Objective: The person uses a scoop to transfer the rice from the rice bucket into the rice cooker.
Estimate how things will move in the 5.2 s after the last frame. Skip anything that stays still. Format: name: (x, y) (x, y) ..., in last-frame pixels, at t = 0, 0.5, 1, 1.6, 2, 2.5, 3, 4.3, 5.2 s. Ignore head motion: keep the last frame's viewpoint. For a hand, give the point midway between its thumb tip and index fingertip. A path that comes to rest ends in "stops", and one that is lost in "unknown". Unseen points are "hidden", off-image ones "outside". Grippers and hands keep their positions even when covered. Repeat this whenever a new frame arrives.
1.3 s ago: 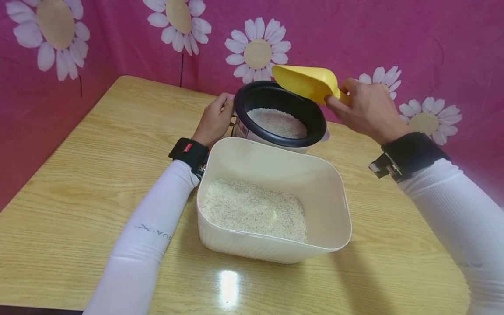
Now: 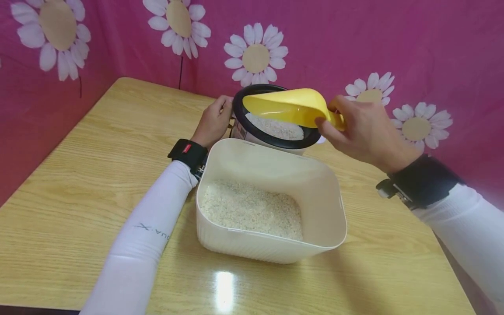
yellow plastic scoop: (295, 108) (292, 137) (284, 155) (269, 170) (259, 175) (253, 178) (248, 179) (245, 183) (246, 184)
right hand: (325, 124) (321, 150) (313, 162) (293, 178) (282, 181) (277, 184) (273, 184) (264, 185) (265, 187)

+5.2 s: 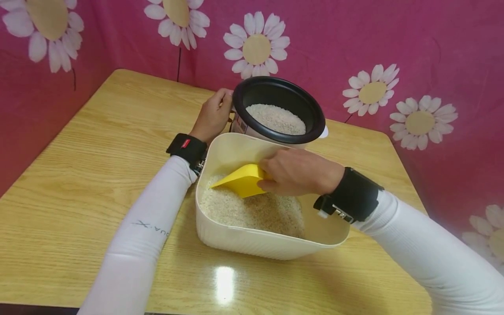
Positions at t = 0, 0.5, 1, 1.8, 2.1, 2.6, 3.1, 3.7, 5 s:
yellow plastic scoop: (247, 180) (248, 182) (249, 186) (250, 196) (250, 199) (249, 207) (251, 207) (252, 205) (286, 171)
right hand: (267, 183) (267, 184) (269, 185) (268, 192) (268, 196) (271, 199) (271, 196) (277, 194) (312, 182)

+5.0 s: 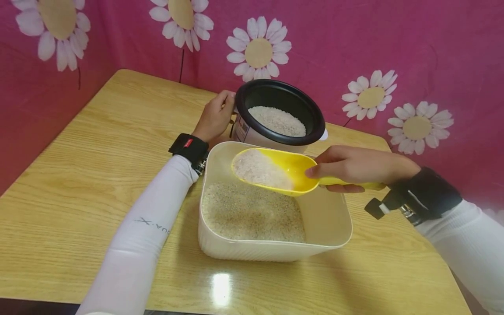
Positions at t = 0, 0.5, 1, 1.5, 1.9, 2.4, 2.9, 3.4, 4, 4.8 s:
yellow plastic scoop: (287, 171) (301, 153) (313, 123) (312, 99) (306, 96) (302, 92) (300, 87) (301, 90) (304, 95) (299, 161)
right hand: (312, 183) (326, 165) (334, 146) (327, 124) (320, 122) (315, 116) (316, 110) (321, 110) (327, 117) (325, 178)

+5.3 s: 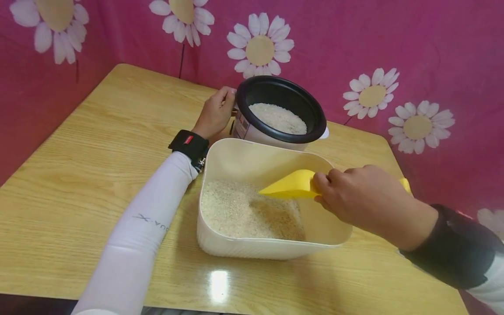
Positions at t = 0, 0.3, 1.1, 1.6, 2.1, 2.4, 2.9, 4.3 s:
yellow plastic scoop: (298, 185) (292, 183) (293, 192) (299, 209) (299, 216) (293, 217) (286, 216) (262, 217)
right hand: (323, 195) (322, 195) (323, 201) (318, 214) (315, 215) (310, 214) (305, 211) (283, 207)

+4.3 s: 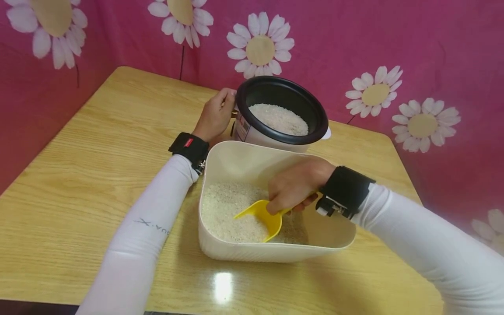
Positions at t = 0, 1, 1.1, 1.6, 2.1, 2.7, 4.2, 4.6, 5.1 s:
yellow plastic scoop: (263, 220) (262, 219) (261, 219) (257, 217) (256, 208) (254, 209) (250, 196) (254, 183) (274, 171)
right hand: (284, 209) (282, 209) (282, 210) (278, 211) (274, 207) (273, 206) (278, 190) (286, 180) (303, 176)

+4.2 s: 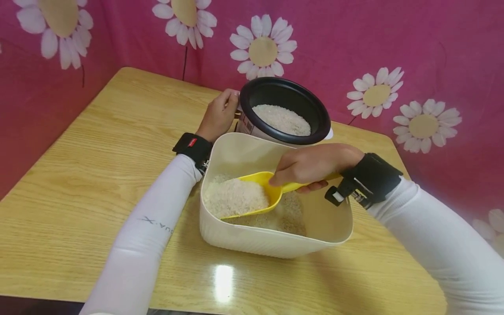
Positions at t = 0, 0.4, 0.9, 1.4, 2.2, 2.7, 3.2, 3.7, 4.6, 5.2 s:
yellow plastic scoop: (254, 195) (258, 182) (278, 171) (290, 163) (308, 139) (314, 111) (308, 100) (305, 94) (312, 83) (311, 83)
right hand: (282, 189) (290, 180) (307, 176) (316, 170) (334, 147) (337, 126) (327, 119) (323, 116) (330, 102) (332, 102)

